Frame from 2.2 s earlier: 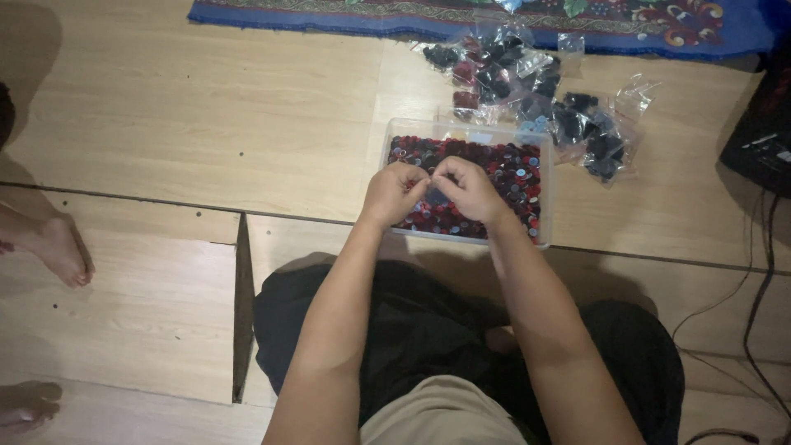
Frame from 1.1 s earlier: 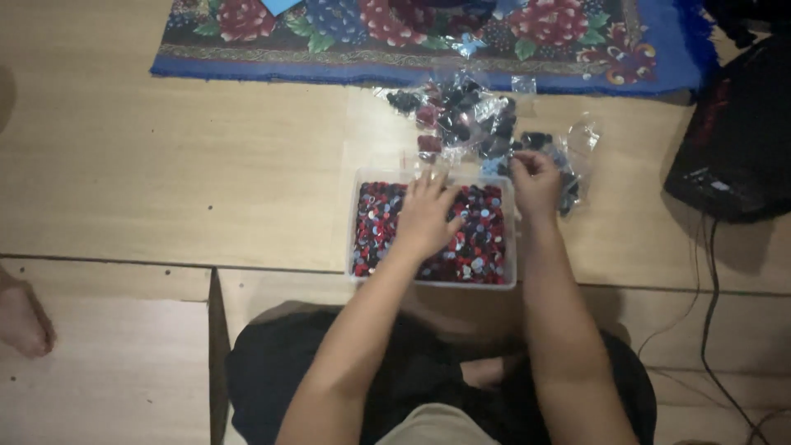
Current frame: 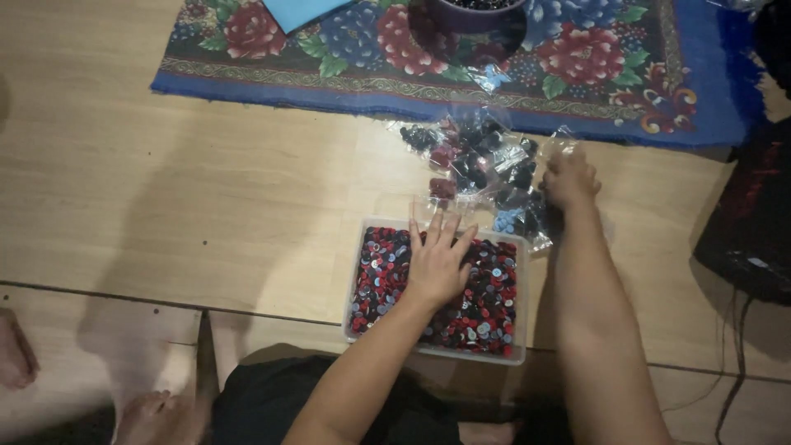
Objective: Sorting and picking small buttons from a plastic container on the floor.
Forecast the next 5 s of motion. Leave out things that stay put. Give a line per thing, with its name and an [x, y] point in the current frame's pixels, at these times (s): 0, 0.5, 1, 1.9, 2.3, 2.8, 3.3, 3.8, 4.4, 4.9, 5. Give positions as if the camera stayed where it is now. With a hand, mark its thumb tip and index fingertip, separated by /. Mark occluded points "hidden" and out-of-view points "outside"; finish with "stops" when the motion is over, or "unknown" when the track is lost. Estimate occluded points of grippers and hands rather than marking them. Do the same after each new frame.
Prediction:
small clear zip bag: [562, 146] [544, 196] [472, 282] [457, 289] stops
small clear zip bag with a few buttons: hidden [423, 234] [425, 292] [424, 315] [426, 312] [425, 306] [389, 287] [400, 294] stops
left hand: [469, 268]/[475, 230] [472, 274]/[457, 240] [424, 297]/[420, 283] [422, 331]/[430, 303] [426, 328]/[422, 287] [429, 317]/[425, 287] [404, 298]/[389, 271] [406, 309]/[397, 280] stops
right hand: [546, 171]/[551, 160] [532, 198]/[534, 191] [480, 289]/[478, 265] [438, 305]/[435, 301] [430, 309]/[430, 305] [424, 310]/[428, 315] [449, 299]/[443, 289] [437, 283]/[434, 278] [433, 283]/[427, 279] [423, 287]/[420, 281] [424, 288]/[423, 283]

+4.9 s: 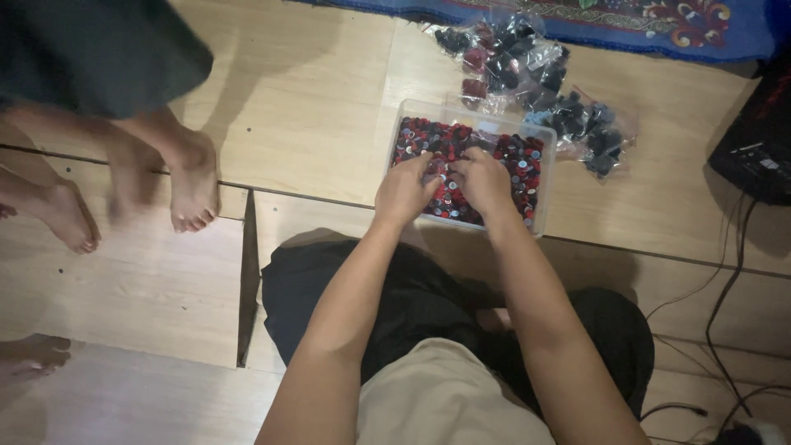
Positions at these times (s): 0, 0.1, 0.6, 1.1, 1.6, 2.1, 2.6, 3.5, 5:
small clear zip bag with a few buttons: [436, 169] [435, 169] [433, 172] [427, 157] [430, 156] [429, 157] [423, 151] [427, 157] [428, 160]
left hand: [437, 182]/[430, 155] [438, 182]/[431, 156] [436, 183]/[432, 155] [431, 169]/[421, 148] [433, 172]/[424, 148] [431, 177]/[425, 147] [430, 163]/[419, 141] [432, 165]/[423, 144] [429, 178]/[427, 148]
right hand: [455, 177]/[453, 171] [456, 178]/[455, 172] [438, 170]/[435, 167] [440, 149]/[435, 148] [460, 160]/[455, 148] [435, 156]/[431, 148] [463, 146]/[455, 133] [445, 171]/[440, 168] [431, 160]/[423, 154]

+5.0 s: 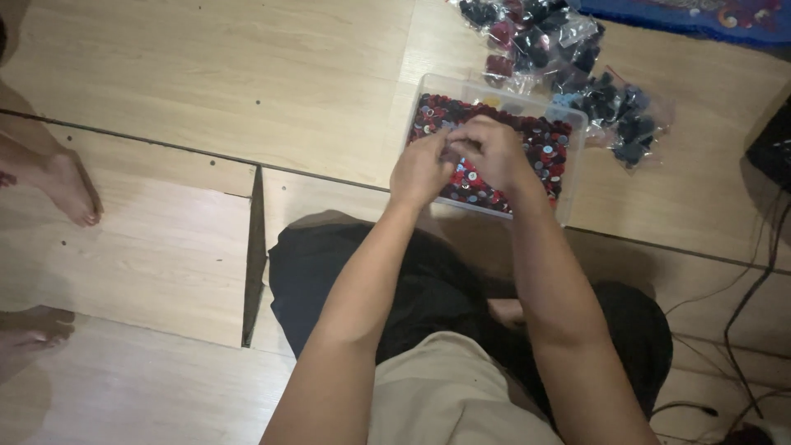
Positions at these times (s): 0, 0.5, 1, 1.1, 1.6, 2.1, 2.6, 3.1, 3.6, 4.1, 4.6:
clear plastic container of mixed buttons: [493, 150] [493, 150] [493, 150] [493, 150] [493, 150] [493, 150] [493, 150] [493, 150] [493, 150] [544, 167] [603, 183]
small clear zip bag: [521, 152] [521, 152] [521, 152] [521, 152] [521, 152] [531, 164] [524, 164] [530, 168] [529, 165] [587, 179] [647, 194]
small clear zip bag with a few buttons: [450, 145] [449, 133] [448, 133] [450, 133] [447, 138] [494, 147] [494, 153] [494, 157] hidden hidden hidden
left hand: [449, 163]/[448, 132] [452, 145]/[442, 122] [452, 147]/[442, 123] [453, 147]/[443, 123] [454, 151]/[442, 126] [503, 158]/[496, 128] [500, 168]/[498, 140] [500, 167]/[502, 138] [504, 170]/[504, 140] [561, 186]/[564, 160] [607, 200]/[607, 178]
right hand: [454, 144]/[446, 138] [468, 158]/[459, 149] [462, 153]/[461, 151] [465, 150]/[462, 147] [461, 157]/[460, 152] [519, 144]/[519, 141] [506, 151]/[507, 148] [509, 149]/[505, 145] [516, 156]/[507, 141] [578, 174]/[576, 163] [622, 192]/[623, 182]

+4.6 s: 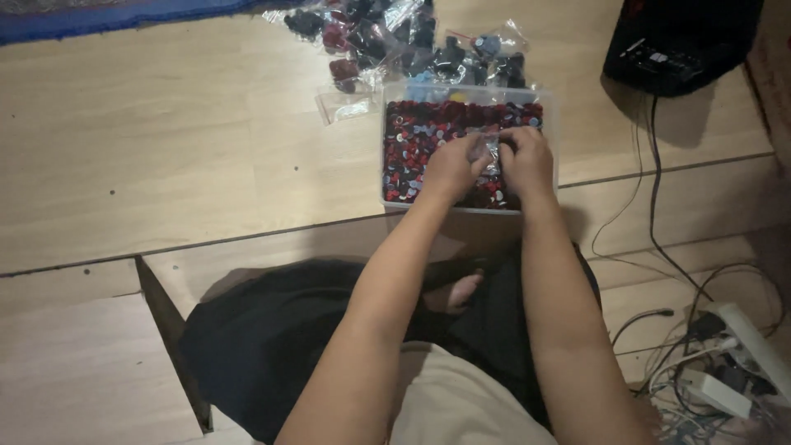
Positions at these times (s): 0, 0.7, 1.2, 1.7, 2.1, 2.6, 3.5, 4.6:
clear plastic container of mixed buttons: [470, 148] [466, 148] [339, 162] [230, 195] [166, 201] stops
small clear zip bag: [489, 155] [482, 154] [351, 167] [253, 190] [219, 168] [193, 149] stops
small clear zip bag with a few buttons: hidden hidden hidden hidden [251, 178] [258, 168] [254, 163] [272, 164]
left hand: [487, 160]/[481, 138] [479, 159]/[472, 136] [350, 156]/[337, 142] [280, 177]/[263, 164] [261, 178]/[241, 162] [267, 170]/[250, 155] [262, 165]/[245, 151] [287, 168]/[262, 142]
right hand: [503, 145]/[501, 135] [494, 145]/[493, 134] [384, 148]/[384, 135] [311, 162]/[307, 152] [302, 149]/[298, 142] [298, 172]/[293, 170] [303, 140]/[297, 136] [286, 150]/[285, 144]

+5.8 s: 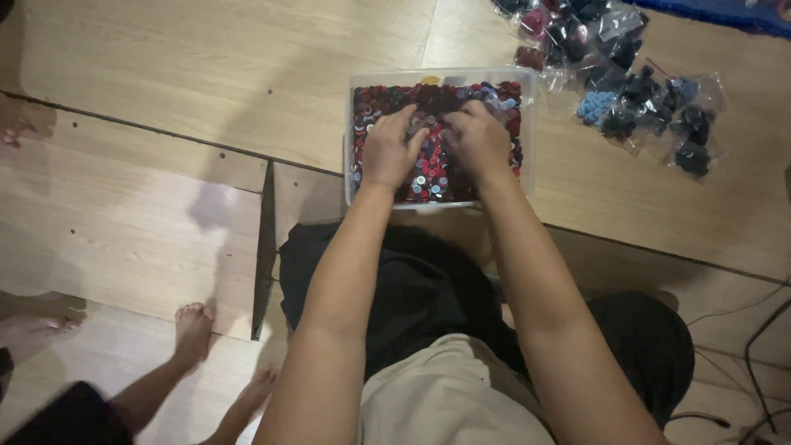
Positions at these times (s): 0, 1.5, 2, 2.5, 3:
left hand: [427, 132]/[415, 107] [425, 132]/[417, 106] [414, 117]/[403, 99] [426, 127]/[416, 104] [433, 143]/[425, 113]
right hand: [444, 132]/[445, 120] [449, 110]/[439, 102] [429, 134]/[424, 128] [444, 117]/[434, 111] [442, 120]/[433, 113]

